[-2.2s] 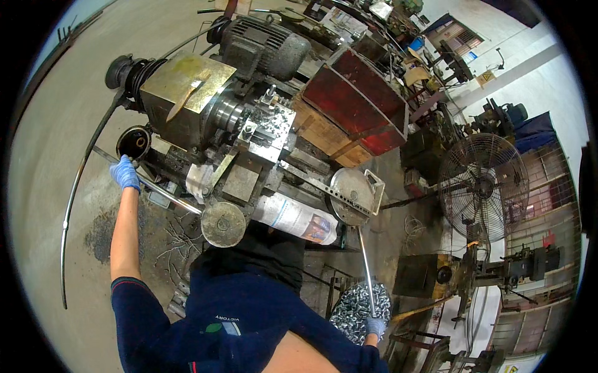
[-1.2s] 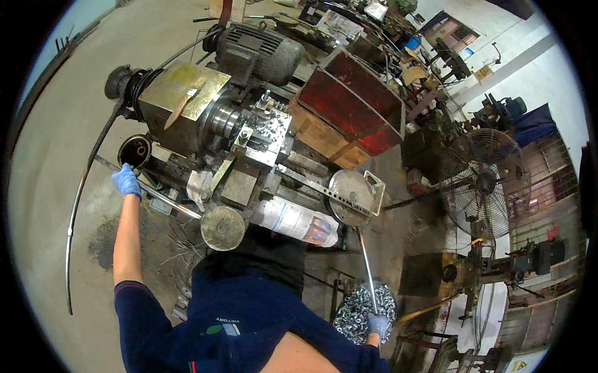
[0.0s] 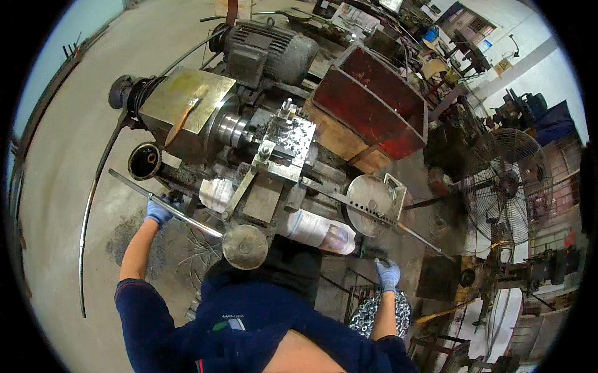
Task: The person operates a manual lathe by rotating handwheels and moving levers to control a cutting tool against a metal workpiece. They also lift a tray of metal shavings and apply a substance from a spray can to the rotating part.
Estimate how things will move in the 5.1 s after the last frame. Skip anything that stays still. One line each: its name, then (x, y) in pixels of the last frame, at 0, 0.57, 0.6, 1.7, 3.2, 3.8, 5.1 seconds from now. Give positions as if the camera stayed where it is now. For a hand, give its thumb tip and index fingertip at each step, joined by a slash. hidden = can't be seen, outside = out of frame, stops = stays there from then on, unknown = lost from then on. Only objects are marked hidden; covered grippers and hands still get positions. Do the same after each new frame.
long curved chuck lever: (93, 189) (93, 189) (93, 189) (110, 190) (102, 210) stops
small metal workpiece: (249, 137) (249, 137) (249, 137) (300, 111) hidden hidden hidden
small metal workpiece: hidden hidden hidden hidden hidden (383, 310) (304, 246)
left hand: (169, 204)/(163, 199) (170, 210)/(166, 206) (168, 210)/(163, 207) (113, 213)/(102, 209) (191, 133)/(193, 117) (119, 144)/(118, 136) (303, 250)/(294, 253)
right hand: (377, 260)/(387, 259) (376, 220)/(382, 215) (367, 210)/(374, 202) (292, 115)/(309, 118) (391, 258)/(395, 257) (381, 306)/(384, 311) (290, 274)/(297, 258)

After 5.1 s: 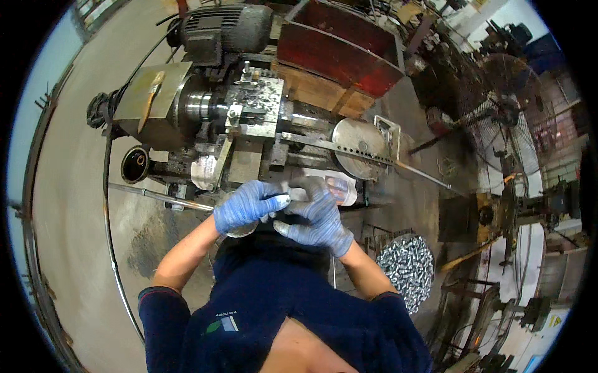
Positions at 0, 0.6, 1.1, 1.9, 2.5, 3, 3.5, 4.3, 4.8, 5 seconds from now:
long curved chuck lever: (106, 214) (106, 214) (112, 212) (106, 218) (91, 214) (90, 221) stops
steel carriage feed lever: (430, 178) (430, 178) (430, 178) (430, 178) (430, 178) (435, 181) (425, 195) (410, 219) stops
small metal workpiece: (288, 195) (243, 134) (224, 106) stops
left hand: (289, 199)/(285, 207) (147, 177)/(149, 181) (118, 229)/(118, 239) (109, 247)/(106, 247) (112, 203)/(107, 201) (165, 197)/(161, 196) (121, 183)/(128, 187) (132, 179)/(135, 182) stops
right hand: (280, 227)/(285, 209) (228, 161)/(240, 146) (214, 126)/(231, 106) (209, 131)/(230, 112) (256, 93)/(268, 87) (402, 166)/(413, 157) (422, 203)/(431, 200) (420, 262)/(429, 264) stops

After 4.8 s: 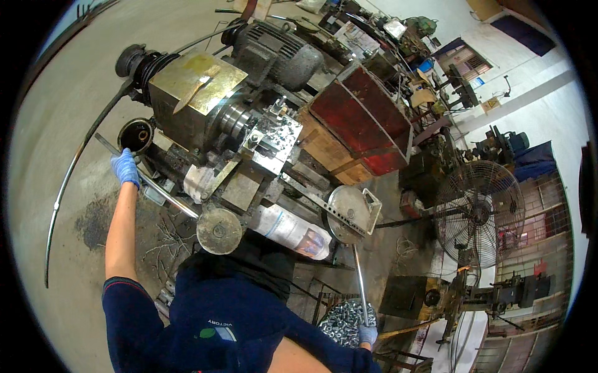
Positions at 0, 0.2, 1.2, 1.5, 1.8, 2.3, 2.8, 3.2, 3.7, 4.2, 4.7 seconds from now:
steel carriage feed lever: (361, 284) (360, 285) (359, 287) (359, 288) (358, 287) (357, 288) (356, 289) (356, 290) (356, 292) (376, 275) (394, 243)
left hand: (127, 146)/(128, 150) (127, 146)/(128, 150) (127, 147)/(127, 149) (127, 146)/(128, 149) (127, 147)/(128, 149) (127, 146)/(128, 149) (127, 146)/(127, 149) (127, 147)/(127, 149) (128, 145)/(129, 147) (123, 150)/(125, 153) (127, 166)/(128, 167)
right hand: (360, 324)/(367, 330) (359, 325)/(367, 329) (358, 324)/(367, 324) (356, 326)/(363, 331) (355, 326)/(363, 332) (354, 329)/(361, 335) (351, 331)/(358, 336) (350, 332)/(358, 337) (350, 331)/(356, 335) (373, 278)/(378, 283) (359, 250)/(376, 248)

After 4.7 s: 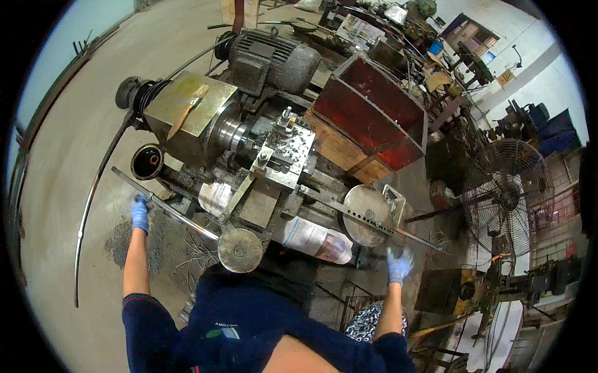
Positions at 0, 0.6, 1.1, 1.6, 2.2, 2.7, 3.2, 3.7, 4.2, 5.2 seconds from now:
long curved chuck lever: (94, 186) (94, 186) (104, 186) (125, 187) (119, 175) (109, 212) stops
wooden-handled brush: (187, 113) (187, 113) (187, 113) (187, 113) (187, 113) (207, 126) (241, 157) (198, 105) (195, 116) (195, 116)
small metal workpiece: hidden hidden hidden hidden hidden hidden hidden hidden (382, 311) (387, 285)
left hand: (156, 188)/(158, 189) (187, 210)/(184, 208) (103, 182)/(102, 179) (125, 211)/(120, 219) (142, 173)/(131, 158) (210, 143)/(210, 129) (238, 161)/(238, 153) (185, 125)/(185, 111) (140, 116)/(144, 106) (200, 176)/(206, 161)
right hand: (395, 254)/(413, 251) (380, 254)/(386, 252) (247, 158)/(265, 144) (240, 155)/(256, 145) (388, 116)/(403, 109) (348, 221)/(360, 211) (357, 252)/(364, 248) (398, 285)/(400, 290) (378, 312)/(384, 313) (377, 292)/(383, 285)

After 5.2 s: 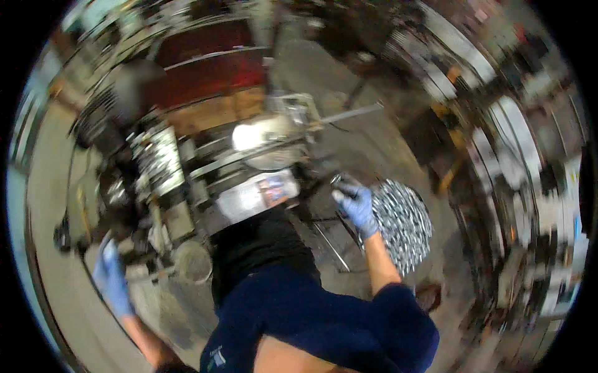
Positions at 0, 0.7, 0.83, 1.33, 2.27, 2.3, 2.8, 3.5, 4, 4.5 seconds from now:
long curved chuck lever: (95, 328) (95, 328) (95, 328) (113, 315) (113, 312) (112, 318) (102, 314) (108, 324) stops
steel carriage feed lever: (351, 113) (351, 113) (351, 113) (351, 113) (351, 113) (351, 113) (351, 113) (351, 113) (354, 115) (371, 129)
small metal workpiece: (337, 182) (179, 239) (166, 245) (131, 182) hidden hidden hidden (122, 188) stops
left hand: (113, 247)/(110, 234) (189, 226)/(196, 235) (173, 233)/(182, 235) (118, 324)/(114, 327) (130, 332)/(130, 336) (127, 337)/(126, 340) (115, 334)/(114, 334) (131, 291)/(130, 293) (148, 273)/(147, 273) (109, 282)/(118, 284)
right hand: (335, 196)/(336, 185) (204, 257)/(197, 241) (194, 262)/(190, 241) (145, 197)/(147, 172) (136, 207)/(145, 183) (136, 208)/(145, 185) (129, 208)/(138, 184) (201, 151)/(211, 138) (323, 129)/(330, 120) (361, 136)/(369, 130)

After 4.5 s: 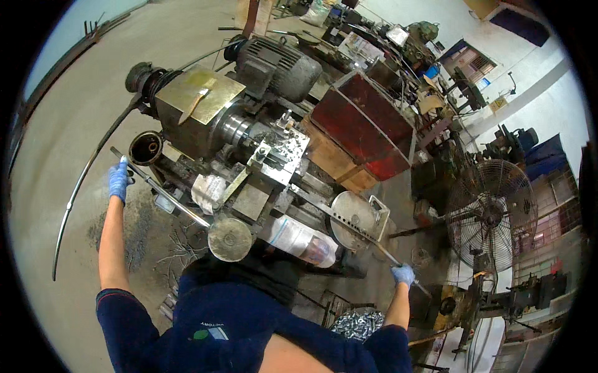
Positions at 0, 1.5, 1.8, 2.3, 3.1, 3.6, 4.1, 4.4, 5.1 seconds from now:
steel carriage feed lever: (400, 267) (374, 296) (373, 295) (373, 296) (372, 297) (370, 298) (371, 299) (368, 299) (365, 297)
right hand: (392, 267)/(400, 267) (372, 338)/(382, 341) (371, 338)/(381, 342) (371, 336)/(380, 341) (373, 331)/(377, 324) (370, 336)/(377, 332) (365, 341)/(374, 344) (363, 341)/(371, 347) (362, 306)/(367, 310)

